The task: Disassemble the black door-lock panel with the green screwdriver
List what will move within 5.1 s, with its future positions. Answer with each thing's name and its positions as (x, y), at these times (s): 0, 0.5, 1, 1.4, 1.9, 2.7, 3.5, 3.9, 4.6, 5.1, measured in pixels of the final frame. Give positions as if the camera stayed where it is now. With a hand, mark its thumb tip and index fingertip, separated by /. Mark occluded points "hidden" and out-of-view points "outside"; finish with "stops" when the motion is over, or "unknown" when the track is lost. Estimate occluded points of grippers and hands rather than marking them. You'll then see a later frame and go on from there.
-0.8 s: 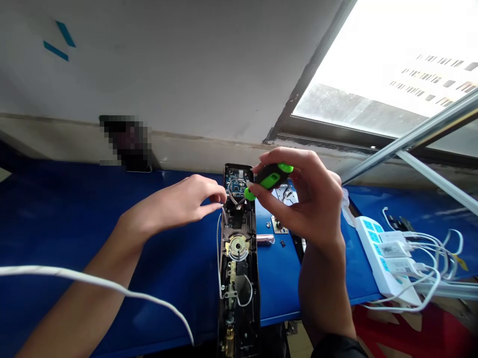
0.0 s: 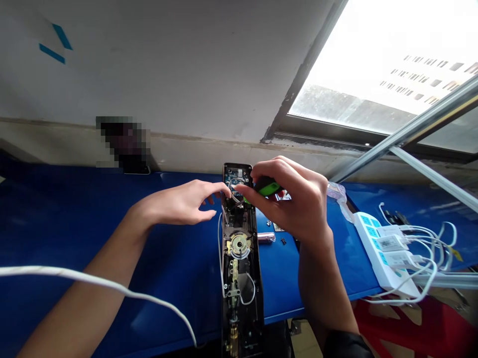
left hand: (217, 212)/(230, 200) (215, 217)/(231, 203) (221, 213)/(232, 206) (220, 205)/(230, 204) (229, 202)/(227, 196) (229, 202)/(226, 195) (232, 203)/(228, 199) (230, 206)/(227, 201) (229, 204)/(226, 202) (230, 201)/(230, 199)
right hand: (245, 189)/(250, 184) (251, 196)/(238, 185) (250, 198)/(244, 195) (249, 196)/(253, 196) (248, 202)/(248, 196) (258, 196)/(250, 183) (263, 196)/(254, 181) (261, 200)/(256, 181) (257, 201)/(251, 174) (253, 200)/(249, 165)

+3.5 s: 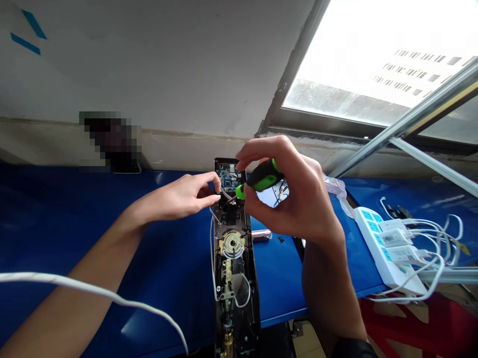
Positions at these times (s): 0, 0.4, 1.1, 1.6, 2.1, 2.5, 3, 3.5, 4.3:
green and black screwdriver: (258, 179) (253, 178) (244, 179) (241, 179) (246, 181) (250, 179) (290, 165) (414, 164) (370, 191)
left hand: (223, 199)/(220, 195) (221, 202)/(219, 197) (220, 200)/(218, 198) (221, 197)/(221, 195) (220, 199)/(221, 197) (221, 200)/(222, 199) (226, 206)/(236, 192) (238, 213)/(236, 214) (269, 212)/(272, 215)
right hand: (251, 187)/(238, 168) (249, 191)/(238, 168) (245, 193)/(232, 159) (240, 192)/(230, 149) (244, 186)/(232, 166) (249, 188)/(234, 157) (272, 179)/(280, 150) (332, 175)/(353, 143) (338, 198)/(325, 173)

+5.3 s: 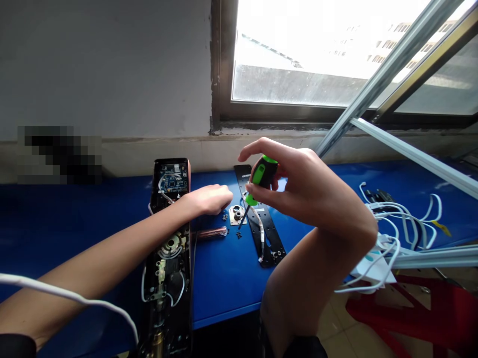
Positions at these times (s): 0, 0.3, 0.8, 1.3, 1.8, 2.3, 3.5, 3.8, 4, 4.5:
green and black screwdriver: (259, 179) (257, 181) (234, 183) (222, 209) (222, 244) (224, 258) stops
left hand: (219, 208)/(222, 211) (220, 211)/(223, 214) (206, 210)/(206, 214) (191, 237)/(195, 235) (199, 245)/(199, 243) (162, 222)/(172, 214) (220, 242)/(223, 240) (230, 246)/(224, 248) (229, 245)/(224, 247) (180, 218)/(189, 211)
right hand: (258, 190)/(240, 166) (255, 189)/(237, 166) (228, 192)/(213, 174) (212, 215)/(213, 211) (216, 249)/(218, 239) (200, 224)/(204, 223) (249, 230)/(248, 236) (250, 240)/(249, 244) (251, 239)/(250, 244) (219, 224)/(222, 230)

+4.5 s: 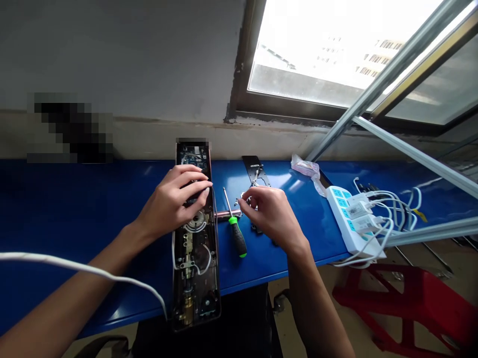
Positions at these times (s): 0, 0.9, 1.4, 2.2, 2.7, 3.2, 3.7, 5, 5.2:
green and black screwdriver: (238, 235) (238, 235) (238, 235) (238, 235) (238, 235) (238, 235) (238, 235) (217, 211) (194, 197)
small red circuit board: hidden (187, 187) (187, 187) (237, 179) (235, 191) (235, 192) (235, 193) (230, 189) (229, 188)
left hand: (206, 192)/(214, 187) (180, 189)/(189, 176) (182, 190)/(191, 175) (223, 181)/(225, 184) (225, 185)/(225, 191) (226, 187)/(224, 193) (225, 187)/(223, 191) (197, 179)/(205, 172) (197, 182)/(214, 170)
right hand: (241, 200)/(242, 207) (196, 183)/(192, 185) (194, 186)/(193, 190) (239, 182)/(239, 178) (228, 191)/(229, 188) unknown

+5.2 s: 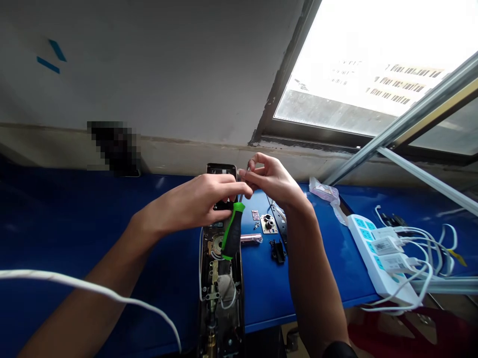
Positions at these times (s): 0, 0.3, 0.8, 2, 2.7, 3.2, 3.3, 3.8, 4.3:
green and black screwdriver: (233, 229) (239, 223) (243, 193) (277, 151) (272, 159) (270, 164) (266, 165) stops
black door-lock panel: (220, 253) (220, 253) (220, 253) (221, 255) (222, 262) stops
left hand: (233, 211)/(250, 201) (235, 203)/(248, 204) (228, 188)/(230, 186) (210, 175)/(221, 164) (217, 176)/(228, 165) (228, 198)/(237, 183) (227, 198)/(236, 182) (231, 206)/(235, 185) (229, 215)/(237, 187)
right hand: (234, 170)/(254, 170) (233, 162)/(251, 166) (235, 190)/(245, 188) (265, 152)/(281, 135) (257, 167)/(268, 146) (244, 168)/(259, 158) (239, 166)/(256, 158) (239, 165)/(254, 160) (244, 166)/(256, 159)

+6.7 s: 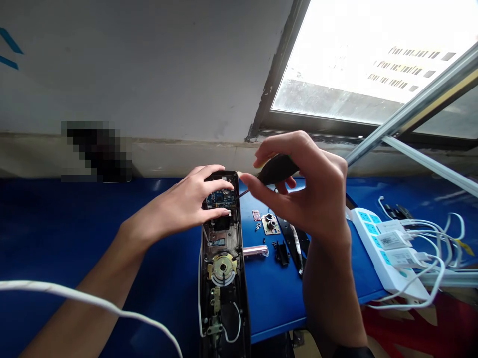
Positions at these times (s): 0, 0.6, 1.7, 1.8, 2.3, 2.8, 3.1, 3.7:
green and black screwdriver: (273, 172) (272, 175) (275, 173) (277, 174) (275, 172) (275, 167) (284, 162) (332, 168)
left hand: (231, 213)/(233, 188) (229, 212)/(233, 187) (230, 211)/(232, 189) (230, 211)/(232, 188) (231, 211)/(232, 189) (230, 206)/(232, 187) (230, 206)/(234, 191) (247, 207)/(251, 211)
right hand: (257, 179)/(256, 167) (260, 177)/(253, 167) (262, 189)/(260, 167) (260, 183)/(260, 169) (263, 180)/(258, 159) (258, 183)/(256, 146) (269, 172)/(270, 147) (310, 180)/(320, 149)

